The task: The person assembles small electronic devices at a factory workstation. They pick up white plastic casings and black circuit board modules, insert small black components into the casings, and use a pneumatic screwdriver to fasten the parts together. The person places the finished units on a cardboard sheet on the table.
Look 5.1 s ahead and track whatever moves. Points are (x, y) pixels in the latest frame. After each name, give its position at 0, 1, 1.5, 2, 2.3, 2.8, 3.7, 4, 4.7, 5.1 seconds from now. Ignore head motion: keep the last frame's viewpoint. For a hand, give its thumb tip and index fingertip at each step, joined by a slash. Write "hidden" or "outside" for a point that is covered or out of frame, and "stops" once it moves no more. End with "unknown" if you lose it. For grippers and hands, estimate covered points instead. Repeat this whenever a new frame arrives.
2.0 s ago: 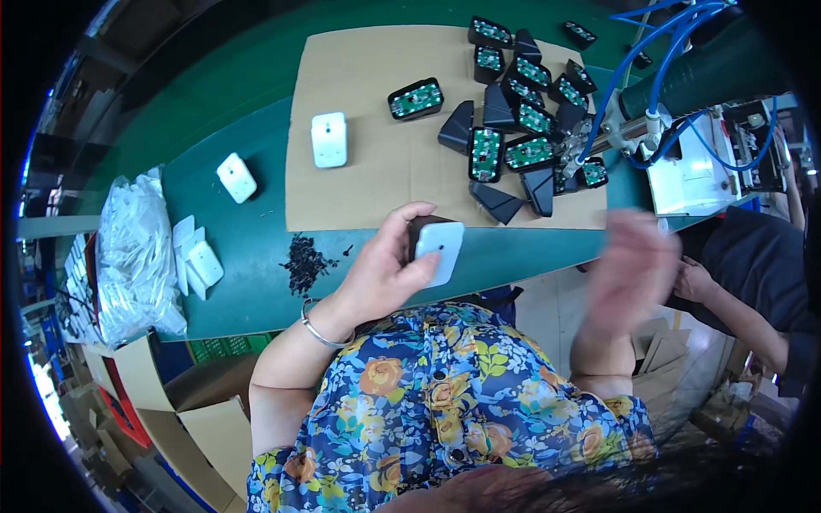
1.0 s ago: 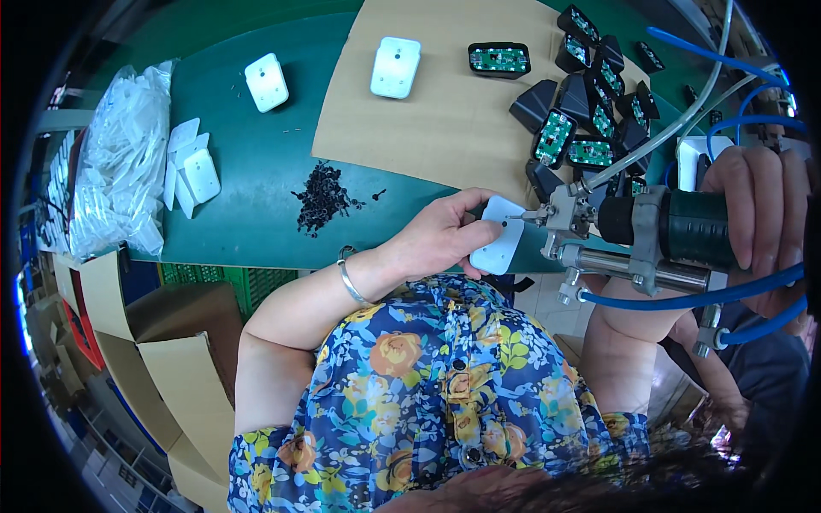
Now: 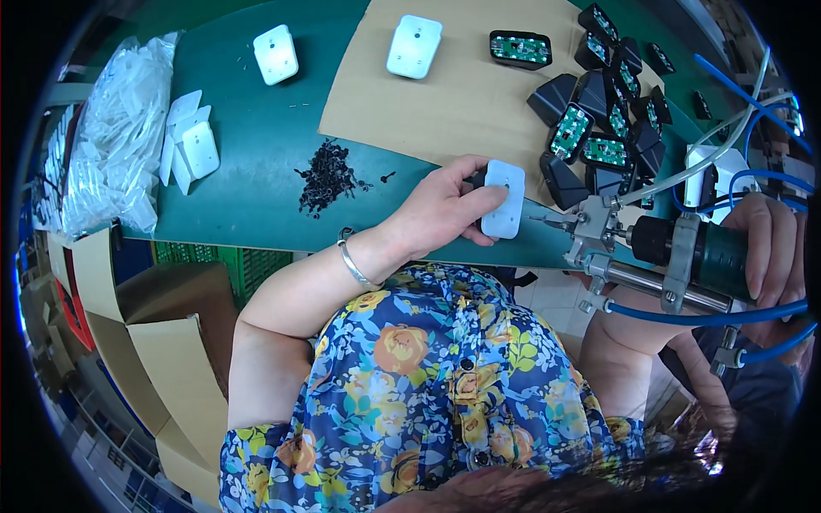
assembled black device with white cover: (502, 200) (491, 188) (517, 204) (487, 133) (502, 118) stops
green pneumatic screwdriver: (712, 256) (721, 257) (708, 265) (728, 264) (746, 238) (767, 173) stops
white plastic cover plate: (200, 149) (200, 149) (200, 149) (200, 149) (200, 149) (192, 153) (340, 172) (420, 185) (447, 179) (464, 213)
small black plastic pin: hidden hidden hidden hidden hidden hidden (423, 173) (476, 180) (484, 201) (488, 213)
left hand: (503, 190)/(506, 175) (493, 185)/(485, 163) (522, 194)/(516, 177) (493, 143)/(489, 107) (488, 103)/(482, 66) (220, 134)/(194, 123) (329, 170)/(320, 141) (410, 173)/(411, 141) (444, 193)/(451, 167) (460, 214)/(471, 191)
right hand: (774, 340)/(786, 304) (770, 360)/(793, 300) (758, 365)/(789, 295) unknown

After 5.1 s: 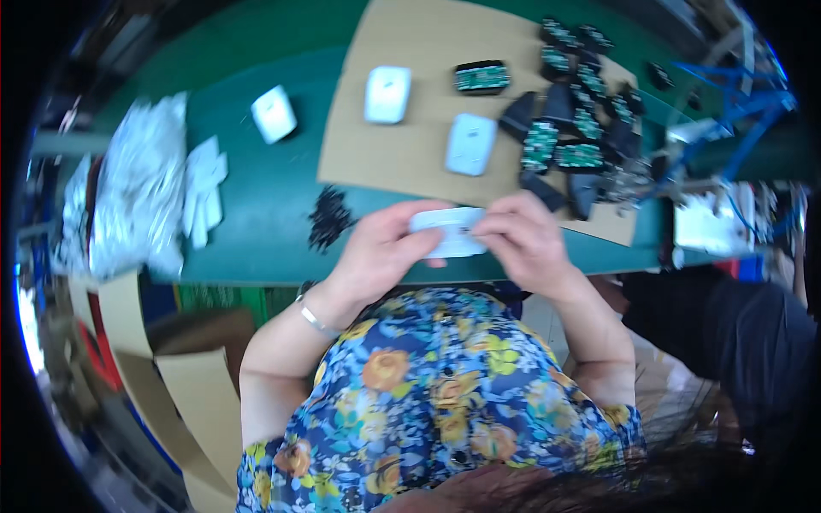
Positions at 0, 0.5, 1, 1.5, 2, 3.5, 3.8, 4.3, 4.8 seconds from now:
green pneumatic screwdriver: (744, 160) (744, 160) (744, 160) (744, 160) (744, 160) (744, 160) (744, 160) (744, 160) (681, 200)
white plastic cover plate: (449, 233) (450, 241) (455, 239) (457, 241) (449, 227) hidden hidden (464, 238) (475, 244)
black housing with circuit board: (481, 78) (481, 78) (481, 78) (481, 78) (481, 78) (469, 208) (464, 219) (441, 228) (455, 234)
left hand: (443, 234)/(453, 213) (447, 241)/(460, 221) (448, 242)/(460, 219) (452, 245)/(463, 221) (448, 228)/(455, 204) (479, 234)/(480, 173) (467, 249)/(469, 174) (463, 243)/(471, 194) (472, 244)/(482, 221)
right hand: (479, 237)/(479, 229) (482, 246)/(475, 237) (481, 240)/(481, 233) (495, 246)/(480, 237) (490, 250)/(495, 195) (545, 177)/(458, 158) (540, 190)/(462, 161) (738, 260)/(729, 184) (784, 216)/(742, 94)

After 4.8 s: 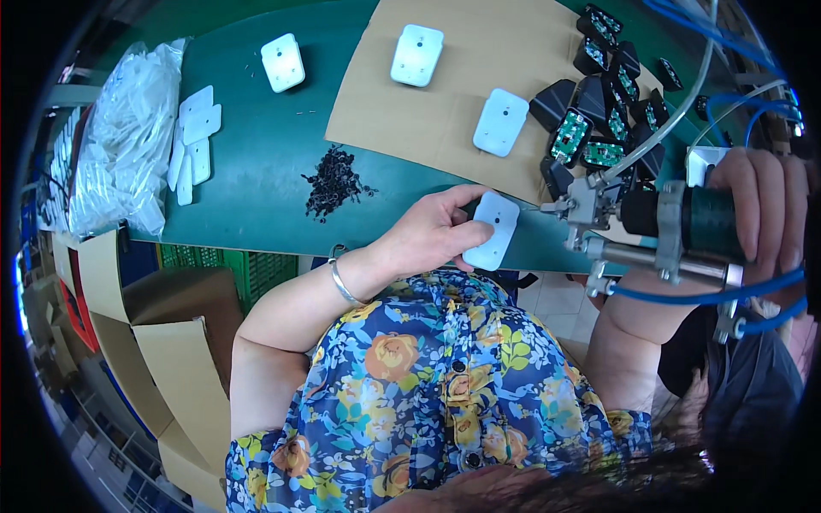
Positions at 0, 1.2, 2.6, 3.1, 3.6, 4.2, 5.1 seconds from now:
green pneumatic screwdriver: (706, 221) (703, 260) (699, 269) (728, 265) (770, 324) (745, 204) (704, 212)
white plastic cover plate: (491, 231) (488, 209) (507, 214) (479, 214) (462, 198) (436, 202) (462, 192)
black housing with circuit board: (472, 218) (466, 201) (484, 204) hidden hidden hidden (437, 183)
left hand: (489, 231)/(499, 207) (487, 205)/(488, 181) (504, 210)/(502, 184) (475, 215)/(473, 183) (459, 204)/(465, 168) (431, 207)/(434, 173) (457, 193)/(458, 164)
right hand: (800, 263)/(786, 146) (778, 330)/(787, 211) (773, 347)/(793, 245) unknown

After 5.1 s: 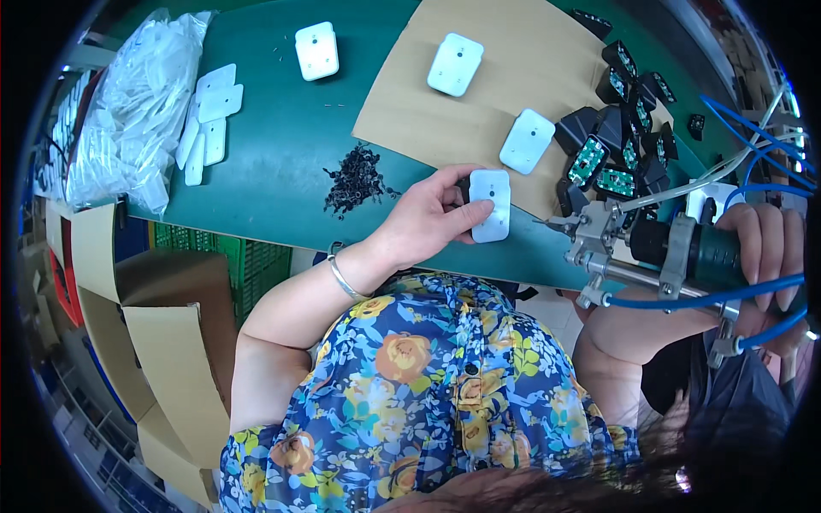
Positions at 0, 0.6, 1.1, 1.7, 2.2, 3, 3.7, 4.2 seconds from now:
green pneumatic screwdriver: (713, 255) (716, 277) (714, 279) (787, 300) (779, 265) (711, 272) stops
white plastic cover plate: (489, 205) (466, 199) (496, 204) (452, 203) (459, 204) (496, 210) (484, 207) (479, 210)
left hand: (486, 206)/(486, 177) (463, 203)/(461, 165) (494, 206)/(492, 173) (450, 206)/(453, 170) (453, 207)/(455, 173) (494, 211)/(491, 177) (482, 210)/(483, 176) (479, 211)/(479, 178)
right hand: (780, 342)/(805, 267) (763, 372)/(794, 312) (759, 353)/(788, 289) (750, 308)/(776, 246) (749, 287)/(767, 223) (774, 363)/(796, 289) (772, 364)/(803, 281) (787, 352)/(797, 289)

